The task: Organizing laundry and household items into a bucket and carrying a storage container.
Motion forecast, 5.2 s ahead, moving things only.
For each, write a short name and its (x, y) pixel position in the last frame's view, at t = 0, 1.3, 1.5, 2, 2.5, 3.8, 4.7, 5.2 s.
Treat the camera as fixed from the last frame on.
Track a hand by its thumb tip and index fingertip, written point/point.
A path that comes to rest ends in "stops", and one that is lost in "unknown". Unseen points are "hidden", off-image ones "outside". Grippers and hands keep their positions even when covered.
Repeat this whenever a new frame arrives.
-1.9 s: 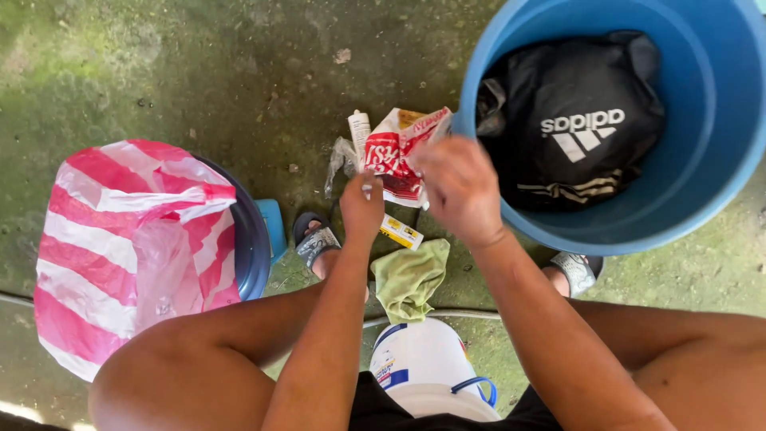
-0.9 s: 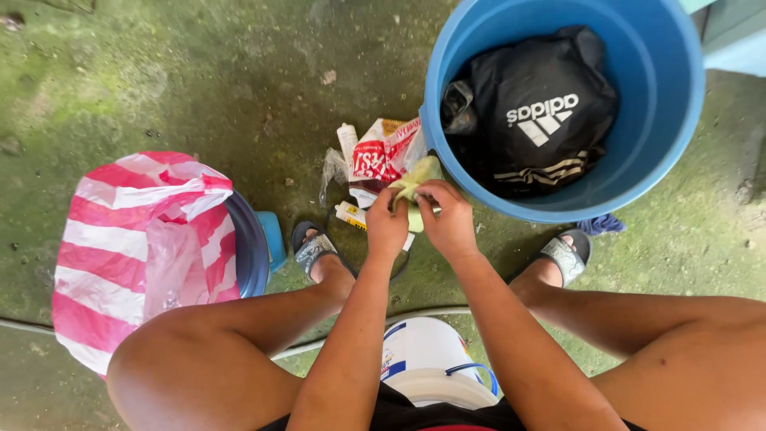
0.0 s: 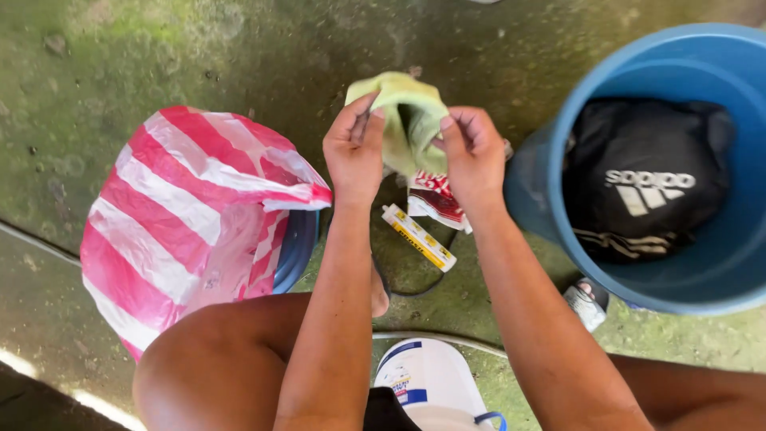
light green cloth: (401, 117) (357, 85) stops
red and white printed sack: (437, 199) (427, 160) (428, 153) (503, 67) (682, 62) (536, 134) (572, 182) (572, 182)
left hand: (380, 112)/(375, 92) (389, 172)/(372, 172) (380, 173)/(375, 176) (459, 163)/(444, 124) (611, 256)/(613, 162) (565, 157)/(591, 129) (479, 121)/(478, 97) (381, 205)/(368, 189)
right hand: (446, 120)/(444, 116) (461, 170)/(464, 136) (455, 181)/(461, 138) (460, 222)/(521, 97) (615, 247)/(678, 63) (572, 179)/(592, 139) (505, 141)/(521, 102) (400, 200)/(410, 177)

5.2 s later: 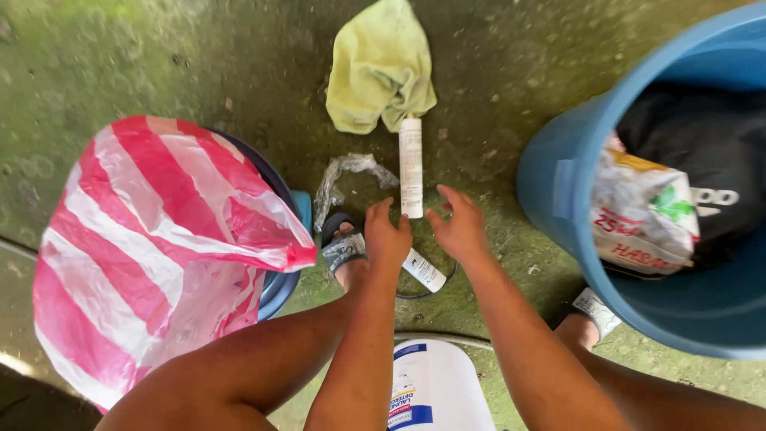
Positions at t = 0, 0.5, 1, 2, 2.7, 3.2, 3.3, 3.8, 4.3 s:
white sealant tube: (410, 166) (418, 156) (430, 136) (620, 186) (601, 201) (588, 211) stops
white and yellow sealant tube: (420, 269) (420, 269) (420, 269) (420, 269) (383, 225) (402, 209) (409, 201) (636, 195) (654, 194)
left hand: (405, 216)/(390, 197) (414, 198)/(402, 175) (434, 196)/(411, 143) (597, 230)/(592, 176) (398, 239)/(379, 231) (405, 230)/(387, 208) (413, 222)/(395, 198) (639, 258)/(609, 202) (667, 253)/(660, 203)
right hand: (428, 212)/(440, 186) (410, 191)/(430, 164) (429, 186)/(447, 146) (620, 212)/(656, 176) (389, 240)/(395, 216) (397, 226)/(411, 199) (405, 221)/(420, 190) (646, 257)/(699, 199) (691, 239)/(724, 201)

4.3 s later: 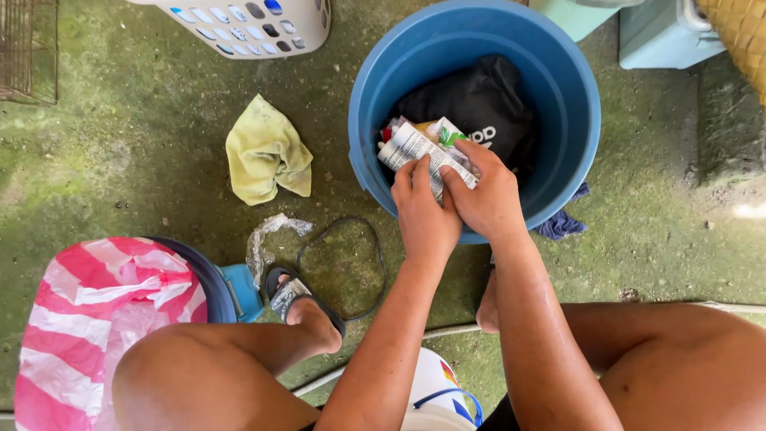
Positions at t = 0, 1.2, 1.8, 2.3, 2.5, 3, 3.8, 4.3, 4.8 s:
light green cloth: (266, 152) (260, 173) (289, 186) (425, 134) (479, 138) (467, 175) stops
white and yellow sealant tube: (429, 153) (388, 166) stops
navy blue cloth: (563, 220) (563, 220) (563, 220) (563, 220) (563, 220) (563, 220) (537, 161) (464, 95) (419, 177)
left hand: (448, 187)/(426, 157) (272, 210)/(253, 196) (270, 202)/(259, 189) (400, 163)/(391, 132) (464, 170)/(460, 137) (538, 234)/(539, 219) (566, 182)/(562, 159) (469, 169)/(449, 132) (249, 220)/(210, 176)
right hand: (444, 171)/(456, 141) (273, 204)/(271, 184) (256, 219)/(256, 207) (410, 213)/(443, 177) (466, 207)/(509, 179) (520, 231)/(534, 216) (553, 184)/(557, 185) (468, 166)/(485, 154) (237, 211)/(246, 187)

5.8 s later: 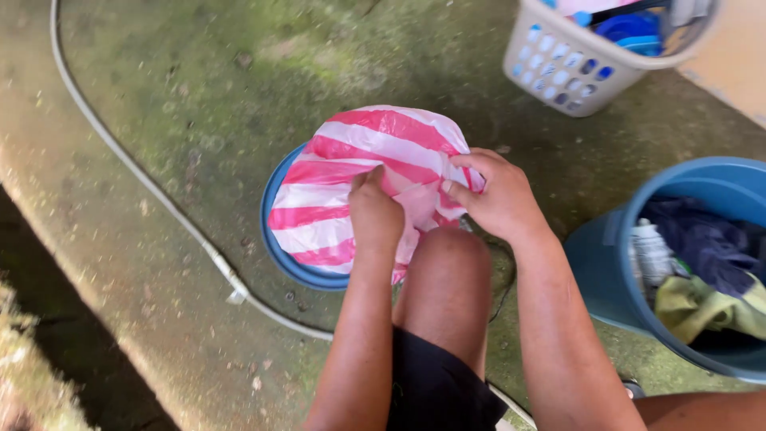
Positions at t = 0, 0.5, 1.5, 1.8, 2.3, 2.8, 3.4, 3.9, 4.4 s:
pink and white striped plastic bag: (373, 192) (595, 172) outside (749, 283) (688, 226) (637, 222) (639, 228) (622, 231) (634, 235)
left hand: (381, 197)/(380, 165) (564, 176)/(588, 148) (719, 283)/(744, 237) (703, 292)/(707, 246) (659, 276)/(701, 219) (631, 225)/(645, 211) (628, 232)/(621, 212) (624, 232)/(617, 215) (631, 245)/(638, 216)
right hand: (449, 187)/(457, 162) (588, 227)/(611, 176) outside (716, 349)/outside (640, 224)/(648, 214) (607, 226)/(608, 224) (675, 238)/(683, 206) (622, 247)/(638, 223) (636, 247)/(663, 218)

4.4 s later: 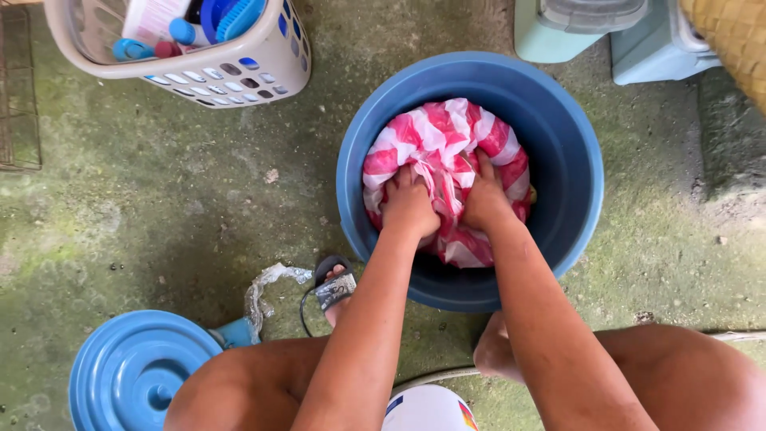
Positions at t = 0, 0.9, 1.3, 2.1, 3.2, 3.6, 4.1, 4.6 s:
pink and white striped plastic bag: (446, 180) (454, 171) (478, 197) (478, 197) (478, 197) (478, 197) (478, 197) hidden
round blue bucket lid: (153, 393) (153, 393) (153, 393) (153, 393) (29, 349) (206, 297) (481, 246) (515, 282)
left hand: (430, 215)/(422, 174) (432, 242)/(419, 179) (276, 237)/(228, 174) outside outside (145, 328)/(18, 363) (169, 299)/(236, 237) (355, 255)/(336, 213)
right hand: (445, 202)/(450, 155) (432, 212)/(432, 146) (285, 243)/(303, 141) (49, 422)/(23, 356) (161, 285)/(163, 241) (353, 268)/(420, 206) outside/(741, 195) (691, 291)/(697, 232)

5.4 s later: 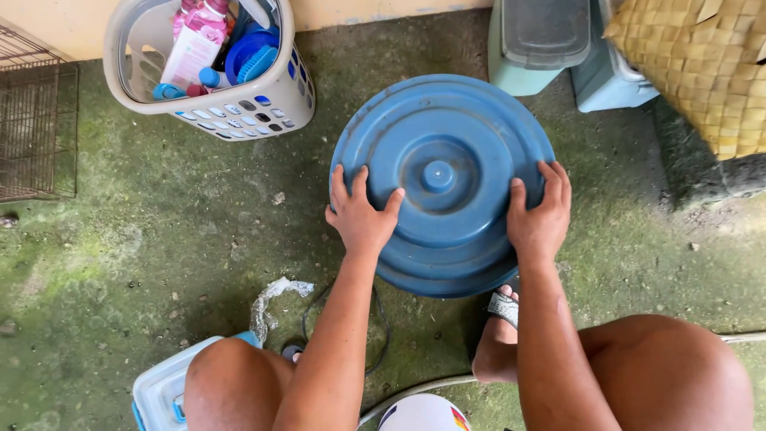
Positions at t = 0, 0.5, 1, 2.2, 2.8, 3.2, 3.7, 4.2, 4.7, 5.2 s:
round blue bucket lid: (439, 182) (442, 181) (442, 181) (424, 233) stops
left hand: (402, 195)/(365, 170) (405, 195)/(368, 170) (405, 198)/(367, 177) outside unknown
right hand: (514, 182)/(542, 164) (533, 181)/(542, 163) (521, 184)/(548, 173) outside unknown

